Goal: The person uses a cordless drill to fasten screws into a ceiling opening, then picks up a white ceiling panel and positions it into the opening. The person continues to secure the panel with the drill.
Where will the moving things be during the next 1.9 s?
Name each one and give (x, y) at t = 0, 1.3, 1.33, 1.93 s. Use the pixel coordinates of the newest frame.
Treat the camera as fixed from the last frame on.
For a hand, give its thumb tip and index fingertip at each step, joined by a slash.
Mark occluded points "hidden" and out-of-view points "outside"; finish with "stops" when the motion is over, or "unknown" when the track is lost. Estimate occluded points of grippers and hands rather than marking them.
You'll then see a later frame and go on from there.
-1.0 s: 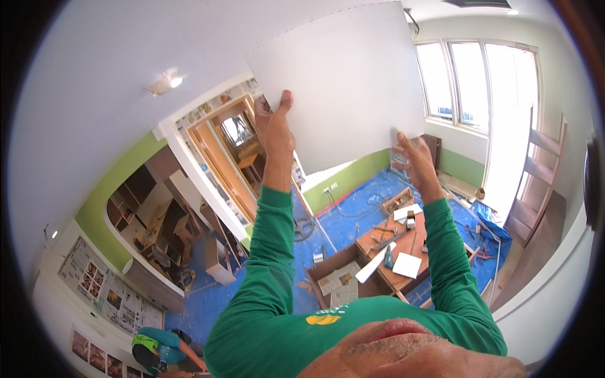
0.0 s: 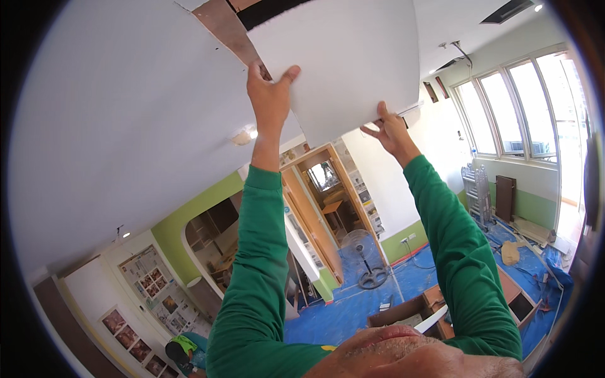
white ceiling panel: (340, 55) (346, 105) (345, 104) (345, 92)
left hand: (297, 68)/(275, 61) (304, 84)/(285, 80) (303, 85)/(283, 81) (304, 100)/(279, 95)
right hand: (381, 101)/(373, 104) (399, 79)/(412, 77) (398, 79)/(411, 76) (400, 73)/(408, 65)

